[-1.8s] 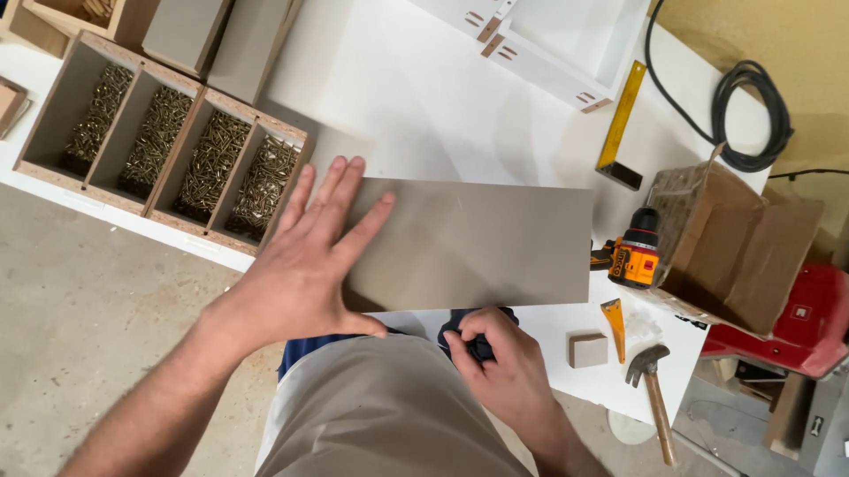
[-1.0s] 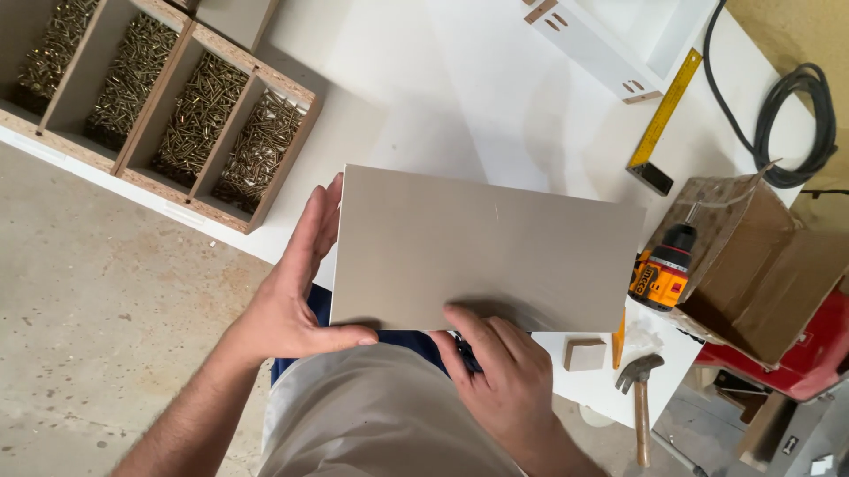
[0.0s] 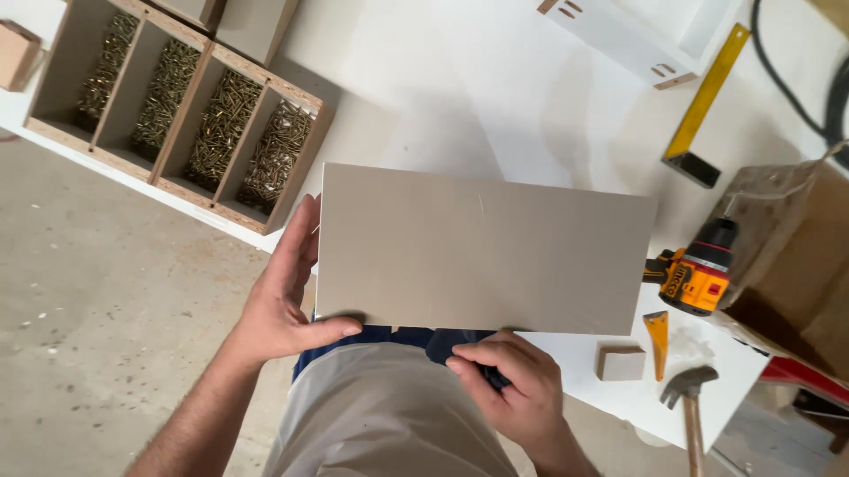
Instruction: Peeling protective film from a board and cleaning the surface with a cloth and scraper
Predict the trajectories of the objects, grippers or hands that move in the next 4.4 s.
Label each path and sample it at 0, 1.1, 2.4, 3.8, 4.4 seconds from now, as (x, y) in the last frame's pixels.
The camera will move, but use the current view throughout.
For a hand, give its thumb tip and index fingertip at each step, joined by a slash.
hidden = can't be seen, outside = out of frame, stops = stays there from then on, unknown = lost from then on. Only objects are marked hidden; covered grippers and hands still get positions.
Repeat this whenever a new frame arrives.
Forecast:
glossy beige board: (483, 254) (485, 263) (455, 272) (472, 274) (468, 278)
dark navy cloth: (467, 355) (501, 359) hidden hidden hidden
left hand: (354, 328)/(305, 208) (412, 327)/(423, 355) (302, 346)/(301, 324) (395, 350)/(417, 321) (412, 364)/(444, 323)
right hand: (454, 357)/(459, 352) (504, 334)/(473, 353) (453, 360)/(445, 343) (482, 352)/(444, 358) (463, 362)/(442, 353)

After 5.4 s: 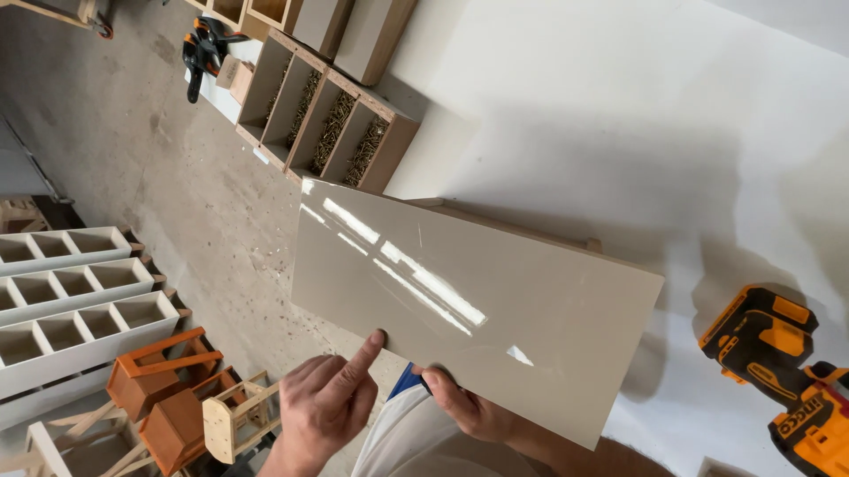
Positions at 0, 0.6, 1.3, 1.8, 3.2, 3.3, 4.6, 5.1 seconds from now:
glossy beige board: (462, 303) (454, 298) (453, 293) (452, 291) (410, 272) (408, 271) (390, 267) (383, 268)
dark navy cloth: hidden hidden hidden hidden (354, 371) (353, 371) (340, 373) (333, 370)
left hand: (349, 363)/(376, 337) (352, 334)/(348, 332) (347, 334)/(338, 341) (356, 331)/(341, 334) (299, 275)/(324, 245) (298, 275)/(321, 244) (301, 282)/(309, 261) (298, 282)/(308, 262)
right hand: (438, 375)/(426, 371) (432, 382)/(426, 358) (428, 370)/(416, 368) (427, 369)/(425, 372) (362, 330)/(352, 333) (366, 330)/(353, 331) (357, 333)/(342, 361) (348, 327)/(336, 360)

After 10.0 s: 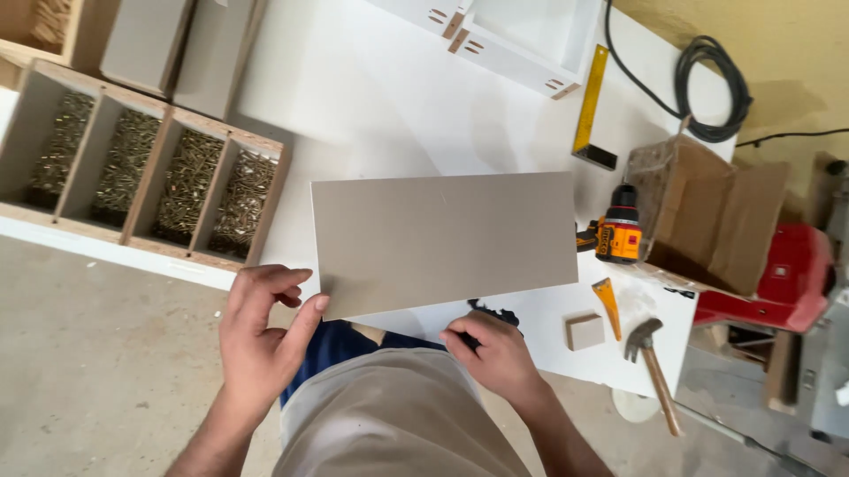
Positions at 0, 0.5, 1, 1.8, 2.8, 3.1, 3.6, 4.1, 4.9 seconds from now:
dark navy cloth: (486, 322) (501, 293) (502, 297) (499, 304) (476, 326) (430, 298) (399, 288) (421, 318) (402, 306)
left hand: (320, 298)/(307, 278) (418, 307)/(407, 285) (414, 294)/(403, 275) (412, 284)/(398, 268) (320, 363)/(245, 272) (367, 325)/(358, 188) (364, 324)/(349, 187) stops
right hand: (447, 333)/(451, 338) (477, 285)/(482, 286) (479, 288)/(483, 294) (477, 289)/(480, 291) (469, 317)/(461, 305) (435, 297)/(429, 291) (409, 291)/(403, 288) (430, 300)/(426, 298) (415, 306)/(406, 310)

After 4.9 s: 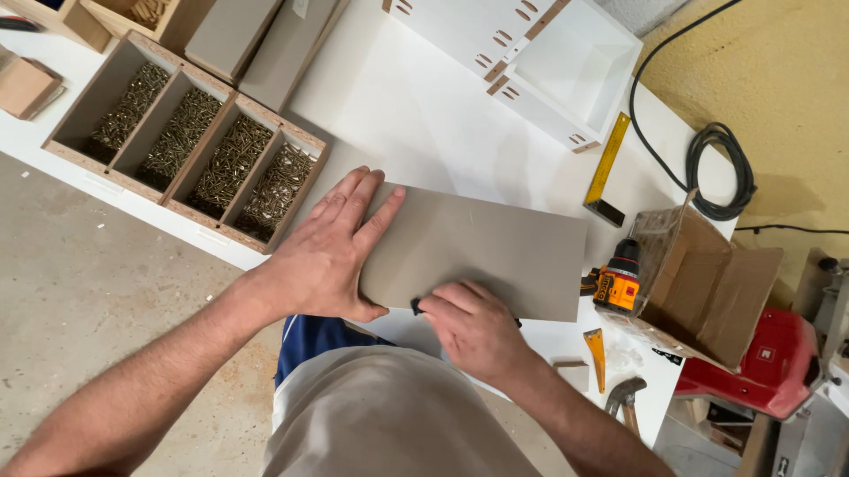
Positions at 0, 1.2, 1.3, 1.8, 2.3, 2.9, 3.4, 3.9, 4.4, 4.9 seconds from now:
dark navy cloth: (422, 306) (446, 326) (425, 306) (442, 325) (427, 292) (457, 328) (484, 356) (460, 352) (506, 356) (482, 320)
left hand: (385, 315)/(401, 191) (383, 318)/(401, 193) (384, 318)/(403, 192) (381, 318)/(402, 194) (384, 316)/(406, 194) (378, 317)/(403, 192) (308, 306)/(313, 307) (465, 376)/(462, 365) (371, 343)/(365, 348) (344, 250)/(348, 218)
right hand: (433, 308)/(424, 310) (464, 307)/(452, 310) (441, 307)/(429, 307) (460, 310)/(444, 312) (442, 292)/(431, 292) (472, 345)/(467, 344) (483, 368)/(476, 350) (464, 367)/(472, 363) (496, 348)/(501, 342) (403, 294)/(399, 301)

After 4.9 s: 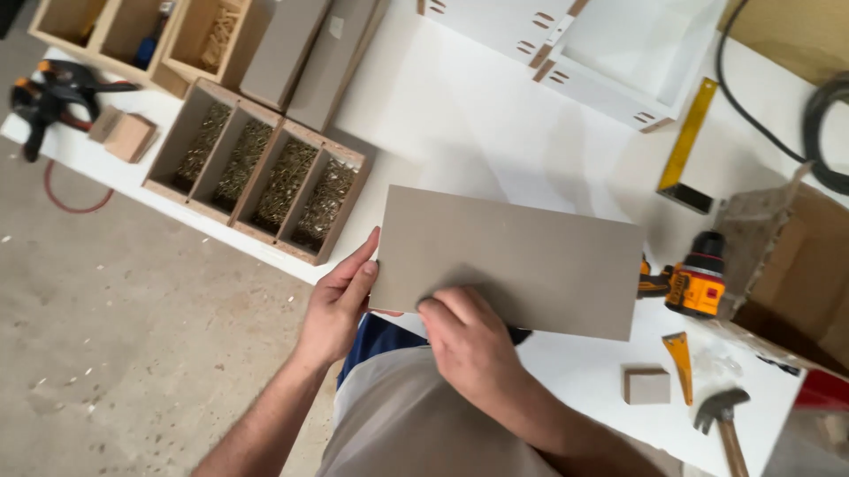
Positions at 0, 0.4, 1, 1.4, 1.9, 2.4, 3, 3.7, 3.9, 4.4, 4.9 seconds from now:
glossy beige board: (507, 262) (498, 270) (495, 271) (478, 278) (484, 276) stops
dark navy cloth: (513, 335) (558, 377) (647, 223) (662, 299) (564, 229) (559, 233) (547, 251) (545, 257) (545, 257) (545, 258) (563, 252)
left hand: (371, 266)/(377, 233) (367, 271)/(376, 236) (366, 215)/(408, 206) (408, 169)/(430, 168) (437, 153)/(450, 176) (437, 154)/(457, 173) (431, 155)/(457, 166) (435, 154)/(452, 173) (434, 152)/(450, 175) (434, 152)/(444, 177) (432, 155)/(457, 164)
right hand: (428, 310)/(425, 317) (584, 371)/(579, 364) (640, 212)/(640, 205) (630, 260)/(619, 252) (528, 249)/(511, 253) (544, 240)/(519, 246) (524, 251)/(526, 250) (523, 254)/(526, 250) (522, 255)/(526, 251) (519, 253)/(528, 249) (517, 257)/(537, 258)

